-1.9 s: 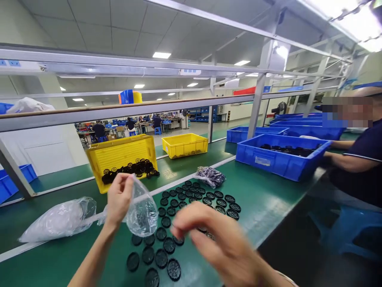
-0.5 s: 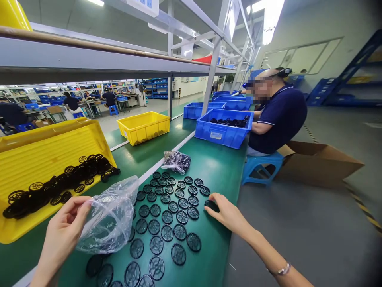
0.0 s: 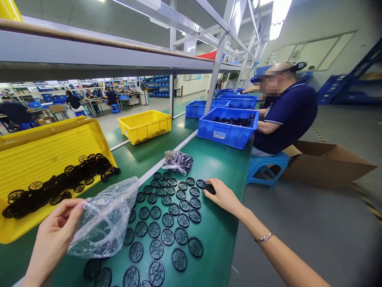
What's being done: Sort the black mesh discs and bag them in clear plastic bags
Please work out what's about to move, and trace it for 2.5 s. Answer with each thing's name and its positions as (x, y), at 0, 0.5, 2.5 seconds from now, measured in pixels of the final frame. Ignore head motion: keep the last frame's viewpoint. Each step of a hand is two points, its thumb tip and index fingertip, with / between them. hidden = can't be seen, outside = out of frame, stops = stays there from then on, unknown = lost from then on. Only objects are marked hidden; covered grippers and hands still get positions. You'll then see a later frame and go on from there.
clear plastic bag: (106, 221) (107, 221) (98, 216)
left hand: (87, 205)/(85, 203) (88, 204)/(85, 203) (99, 203)/(102, 205)
right hand: (205, 190)/(204, 184) (199, 190)/(195, 183) (93, 223)/(92, 209)

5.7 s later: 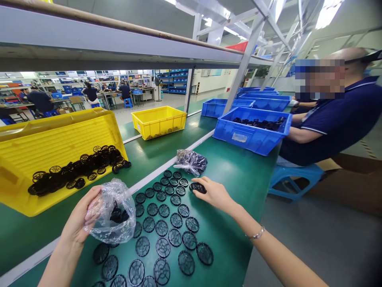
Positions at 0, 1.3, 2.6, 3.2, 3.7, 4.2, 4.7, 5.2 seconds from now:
clear plastic bag: hidden (104, 218) (108, 220) (109, 219) (106, 222) (105, 225) (103, 227) (101, 228)
stack of black mesh discs: hidden hidden (195, 222) (182, 220) (187, 232) (179, 239) hidden hidden
right hand: (195, 191)/(192, 184) (165, 219)/(157, 217) (192, 222)/(187, 211) (182, 223)/(173, 216) (185, 236)/(176, 228) (181, 245)/(172, 237) (91, 216)/(83, 210) (180, 284)/(176, 267)

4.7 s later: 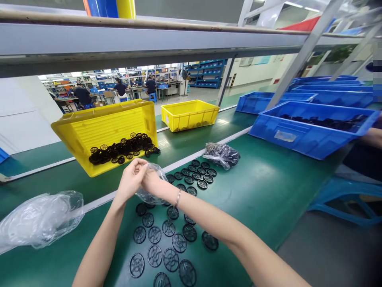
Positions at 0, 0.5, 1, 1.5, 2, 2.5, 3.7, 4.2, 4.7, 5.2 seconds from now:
clear plastic bag: (153, 185) (151, 186) (151, 186) (152, 187) (151, 188) (150, 190) stops
stack of black mesh discs: hidden (210, 241) (201, 227) (197, 241) (192, 270) (183, 255) hidden hidden hidden hidden
stack of black mesh discs: hidden hidden hidden hidden hidden hidden hidden (153, 259) (175, 247) (171, 270)
right hand: (138, 180)/(132, 175) (209, 243)/(206, 231) (203, 230)/(192, 219) (200, 249)/(189, 236) (194, 278)/(181, 262) (185, 263)/(174, 252) (167, 220)/(159, 213) (159, 266)/(147, 252) (177, 249)/(170, 242) (170, 274)/(161, 263)

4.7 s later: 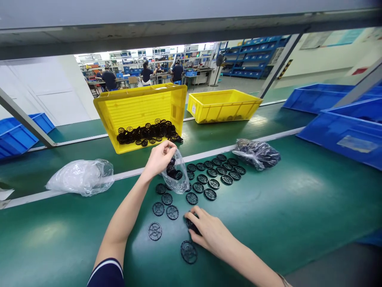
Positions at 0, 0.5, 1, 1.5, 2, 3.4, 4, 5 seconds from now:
clear plastic bag: (176, 172) (175, 171) (174, 172) (173, 171) (172, 170) (173, 168) (174, 163) (176, 163)
stack of black mesh discs: (193, 226) (187, 242) (166, 229) (159, 210) (164, 213) hidden hidden hidden
left hand: (175, 148)/(176, 150) (175, 148)/(176, 150) (174, 147)/(174, 149) (172, 146)/(173, 148) (171, 145)/(172, 147) (171, 145)/(171, 146) (170, 141)/(166, 145) (175, 142)/(169, 147)
right hand: (195, 228)/(188, 221) (185, 246)/(178, 235) (165, 233)/(159, 222) (158, 219)/(152, 210) (169, 219)/(163, 210) unknown

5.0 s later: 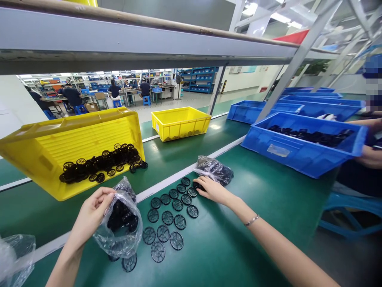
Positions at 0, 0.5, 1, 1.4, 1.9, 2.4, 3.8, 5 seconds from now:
clear plastic bag: (121, 221) (121, 221) (121, 220) (120, 220) (118, 224) (109, 226) (111, 221) (109, 222)
stack of black mesh discs: (199, 186) (197, 192) (188, 179) (183, 184) (179, 180) hidden hidden hidden
stack of black mesh discs: hidden hidden hidden hidden hidden hidden (186, 217) (167, 198)
left hand: (117, 192)/(116, 193) (116, 193)/(117, 194) (116, 192)/(116, 194) (115, 192)/(116, 195) (110, 193)/(112, 195) (100, 196)/(103, 193) (101, 192)/(103, 191) (99, 191)/(101, 192)
right hand: (199, 187)/(194, 181) (195, 195)/(190, 190) (187, 185)/(182, 180) (183, 190)/(179, 184) (176, 187)/(171, 180) (96, 221)/(85, 215) (184, 221)/(178, 212) (166, 203)/(162, 195)

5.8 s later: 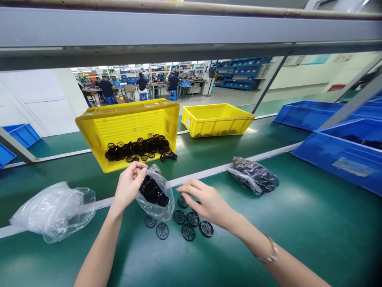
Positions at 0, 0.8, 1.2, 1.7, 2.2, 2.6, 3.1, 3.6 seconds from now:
stack of black mesh discs: hidden (205, 210) (201, 223) (189, 226) (181, 219) (192, 223) (152, 193) hidden
black mesh disc: (183, 203) (183, 203) (183, 203) (183, 203) (183, 203) (183, 203) (187, 204) (192, 205)
right hand: (183, 196)/(175, 193) (204, 214)/(197, 206) (200, 228)/(192, 219) (187, 230)/(181, 220) (181, 225)/(178, 217) (192, 226)/(187, 217) (154, 196)/(149, 183) (190, 206)/(189, 201)

